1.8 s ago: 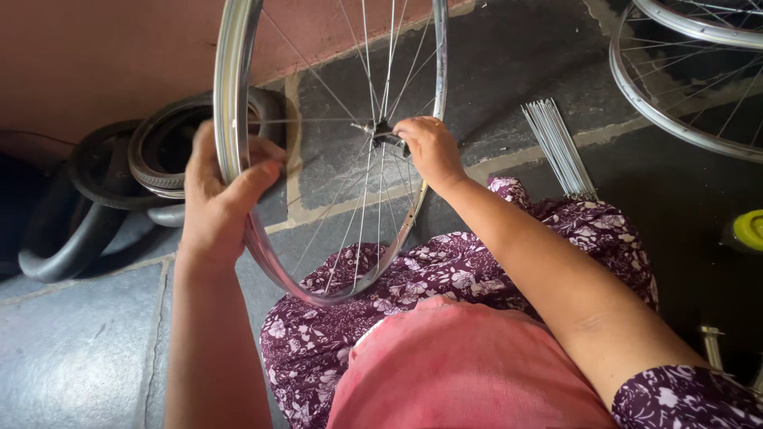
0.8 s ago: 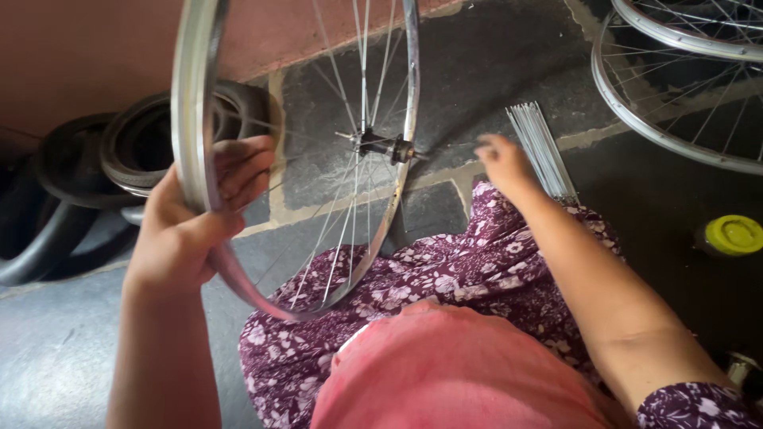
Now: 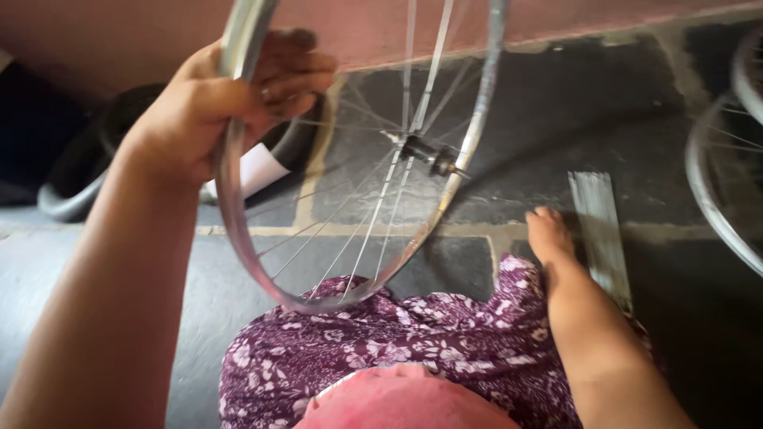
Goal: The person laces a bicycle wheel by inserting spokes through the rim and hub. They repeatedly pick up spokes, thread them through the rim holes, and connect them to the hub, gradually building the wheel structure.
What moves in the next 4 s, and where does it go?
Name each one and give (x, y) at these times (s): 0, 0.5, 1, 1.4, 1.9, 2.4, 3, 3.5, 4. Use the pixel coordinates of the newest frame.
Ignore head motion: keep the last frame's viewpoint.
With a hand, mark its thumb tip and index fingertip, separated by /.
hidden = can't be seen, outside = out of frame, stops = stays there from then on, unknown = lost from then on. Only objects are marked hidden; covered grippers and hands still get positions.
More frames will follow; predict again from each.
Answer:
partly laced silver bicycle wheel: (387, 133) (389, 134) (379, 151) (405, 180) (421, 175) (411, 177) (412, 178) (396, 183) (395, 180)
left hand: (254, 118)/(301, 42) (252, 115)/(306, 39) (323, 188)/(335, 116) (427, 226)/(417, 167) (459, 192)/(473, 192) (423, 226)/(435, 222) (437, 194)/(447, 188) (433, 193)/(444, 185) (437, 191)/(451, 179)
right hand: (526, 211)/(528, 206) (545, 205)/(547, 211) (514, 222)/(512, 214) (405, 346)/(398, 341) (437, 341)/(432, 337) (442, 359)/(437, 359) (483, 241)/(488, 229) (428, 219)/(416, 211) (433, 230)/(414, 212)

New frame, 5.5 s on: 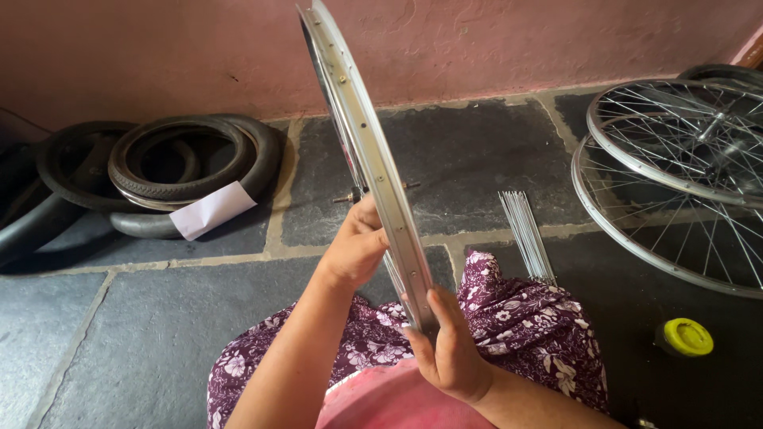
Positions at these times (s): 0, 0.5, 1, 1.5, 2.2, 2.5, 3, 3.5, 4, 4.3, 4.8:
partly laced silver bicycle wheel: (374, 185) (372, 182) (371, 181) (353, 174) (335, 178) (338, 178) (329, 174) (315, 178) (310, 180) stops
thin steel spoke: hidden hidden hidden hidden hidden hidden hidden hidden (482, 170) (440, 188) (428, 191)
left hand: (394, 227)/(407, 215) (396, 224)/(406, 223) (396, 224)/(406, 229) (339, 208)/(304, 157) (294, 280)/(257, 199) (274, 286)/(240, 201) (244, 273)/(206, 187) (210, 278)/(169, 190) (194, 269)/(158, 182) (188, 270)/(149, 183) (194, 278)/(156, 182)
right hand: (410, 330)/(432, 292) (405, 330)/(425, 292) (405, 334)/(427, 296) (345, 329)/(348, 299) (351, 356)/(338, 332) (442, 244)/(443, 233) (528, 259)/(527, 259) (530, 237)/(534, 234) (518, 190)/(511, 183) (514, 191)/(493, 191) (496, 192)/(480, 192)

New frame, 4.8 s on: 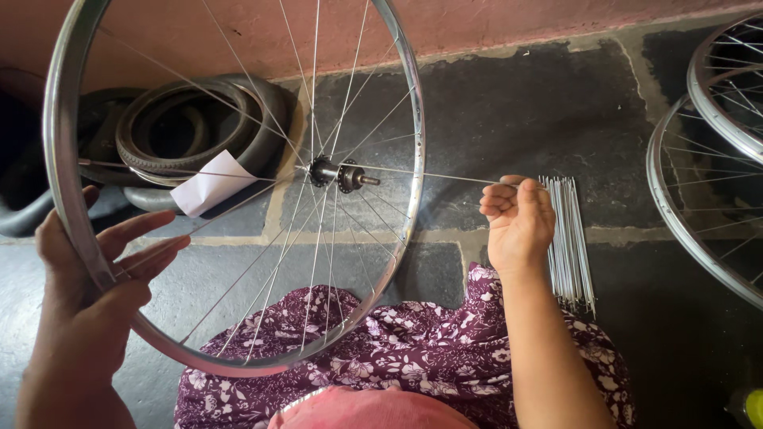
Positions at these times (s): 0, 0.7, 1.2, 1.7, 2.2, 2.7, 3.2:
partly laced silver bicycle wheel: (284, 170) (281, 171) (280, 169) (291, 168) (325, 168) (334, 164) (341, 163)
thin steel spoke: (444, 175) (445, 178) (442, 177) (391, 174) (359, 165) (371, 164) (318, 150)
left hand: (139, 294)/(83, 187) (136, 300)/(79, 189) (135, 298)/(81, 190) (161, 303)/(103, 202) (216, 276)/(212, 227) (315, 150)/(320, 147) (247, 128)/(252, 129)
right hand: (532, 182)/(510, 179) (535, 182)/(516, 182) (531, 183)/(512, 181) (463, 185)/(450, 183) (373, 174)/(405, 150) (389, 176)/(418, 153) (392, 179)/(411, 161)

